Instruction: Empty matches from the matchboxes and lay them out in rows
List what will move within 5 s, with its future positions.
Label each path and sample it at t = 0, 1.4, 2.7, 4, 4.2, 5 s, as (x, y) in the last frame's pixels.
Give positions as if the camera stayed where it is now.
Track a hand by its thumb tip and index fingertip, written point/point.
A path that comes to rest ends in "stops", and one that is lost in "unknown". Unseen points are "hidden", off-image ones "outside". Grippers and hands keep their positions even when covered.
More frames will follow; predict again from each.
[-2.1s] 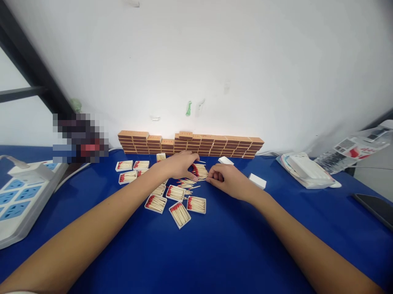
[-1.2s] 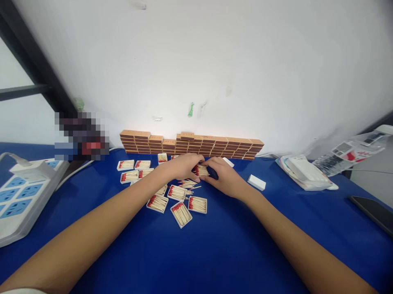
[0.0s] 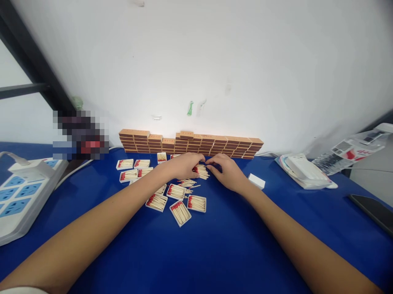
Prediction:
left hand: (199, 176)/(202, 167) (199, 176)/(198, 172) (195, 179)/(197, 170) (192, 161)/(196, 155) (191, 164)/(196, 159) (192, 162)/(197, 165)
right hand: (207, 166)/(204, 166) (206, 175)/(206, 172) (213, 179)/(213, 177) (207, 160)/(205, 162) (206, 160)/(203, 164) (199, 179)/(198, 166)

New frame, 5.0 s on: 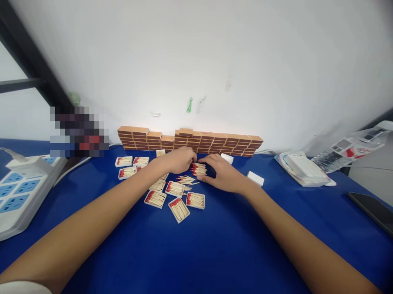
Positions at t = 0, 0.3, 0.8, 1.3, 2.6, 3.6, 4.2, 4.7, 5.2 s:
matchbox tray with matches: (175, 189) (175, 189) (174, 188) (171, 186) (166, 195) stops
left hand: (191, 159)/(196, 162) (188, 157)/(190, 157) (176, 196)/(177, 185) (171, 193)/(171, 182) (166, 201)/(165, 196) (166, 206)/(164, 199) (166, 203)/(165, 196) stops
right hand: (198, 176)/(197, 163) (197, 174)/(195, 164) (196, 175)/(192, 178) (197, 176)/(193, 160) (197, 183)/(200, 187) (180, 193)/(184, 193) (184, 190)/(192, 193) (191, 194)/(197, 197) (191, 192)/(198, 193)

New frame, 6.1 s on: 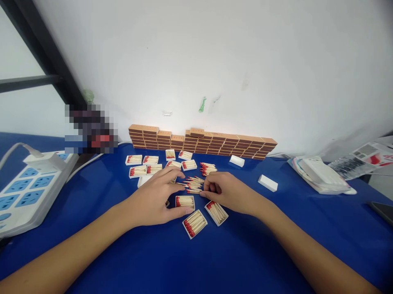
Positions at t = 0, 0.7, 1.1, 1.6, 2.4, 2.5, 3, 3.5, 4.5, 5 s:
left hand: (193, 211)/(190, 193) (188, 201)/(183, 190) (190, 207)/(189, 192) (189, 198)/(188, 195) (190, 200)/(190, 189) (191, 199)/(190, 187) (193, 196)/(191, 185) (194, 194)/(191, 181) (194, 193)/(193, 179) (193, 198)/(192, 182)
right hand: (202, 192)/(209, 196) (203, 189)/(206, 193) (203, 189)/(205, 194) (207, 186)/(211, 191) (202, 189)/(199, 192) (203, 187)/(200, 190) (207, 186)/(207, 190) (208, 182)/(208, 186) (207, 180)/(201, 182) (205, 182)/(201, 183)

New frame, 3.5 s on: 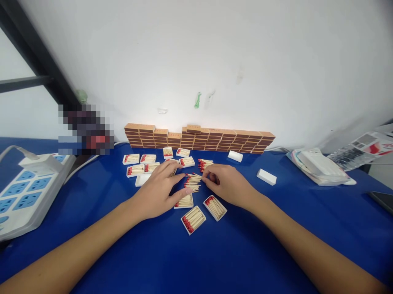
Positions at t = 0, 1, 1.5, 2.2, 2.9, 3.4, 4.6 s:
small bunch of loose matches: (193, 182) (193, 182) (193, 183) (193, 181) (199, 178) (208, 174) (207, 172)
left hand: (192, 190)/(189, 178) (192, 190)/(191, 176) (191, 194)/(190, 179) (188, 217)/(184, 197) (190, 213)/(183, 195) (189, 213)/(182, 197) (179, 217)/(182, 197)
right hand: (206, 179)/(206, 182) (205, 177)/(199, 178) (203, 178)/(199, 179) (191, 186)/(192, 181) (198, 180)/(201, 181) (208, 175)/(211, 177) (234, 158)/(237, 158)

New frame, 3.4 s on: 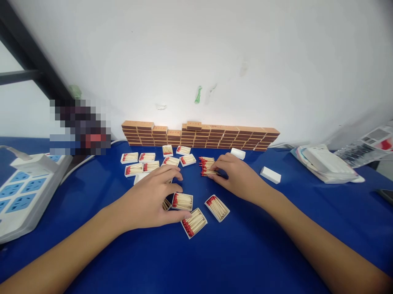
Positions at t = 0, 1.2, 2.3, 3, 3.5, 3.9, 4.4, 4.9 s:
matchbox tray with matches: (182, 202) (182, 202) (180, 204) (184, 191) stops
empty white matchbox tray: (238, 154) (236, 153) (199, 151) stops
empty white matchbox tray: (271, 175) hidden hidden (269, 173) (215, 151) (215, 152) (223, 153) (232, 154)
left hand: (190, 214)/(182, 197) (179, 219)/(182, 198) (177, 212)/(178, 198) (181, 198)/(181, 189) (182, 195)/(183, 187) stops
right hand: (209, 174)/(212, 176) (237, 156)/(239, 156) (213, 145)/(211, 150) (269, 180)/(273, 175) (221, 153)/(218, 151) (217, 156)/(216, 152) (226, 156)/(222, 153) (232, 156)/(230, 153)

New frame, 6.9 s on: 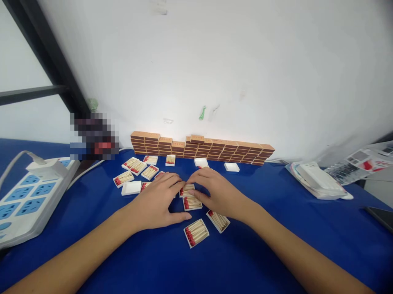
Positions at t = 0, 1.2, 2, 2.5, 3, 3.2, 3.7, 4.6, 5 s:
white matchbox tray: (187, 190) (194, 176) (194, 173) (196, 168) (236, 167) (237, 166) (245, 163) (251, 172) (246, 174)
left hand: (192, 215)/(190, 190) (192, 196)/(186, 178) (192, 196)/(188, 179) (191, 188)/(187, 173) (199, 182)/(198, 164) (201, 185)/(199, 164) (198, 180)/(194, 169) (197, 176)/(192, 168) (199, 171)/(193, 170)
right hand: (190, 192)/(185, 189) (196, 176)/(201, 184) (199, 174)/(193, 169) (196, 173)/(194, 166) (234, 171)/(233, 165) (235, 171)/(233, 164) (244, 168)/(243, 163) (245, 169)/(243, 169) (236, 170)/(234, 172)

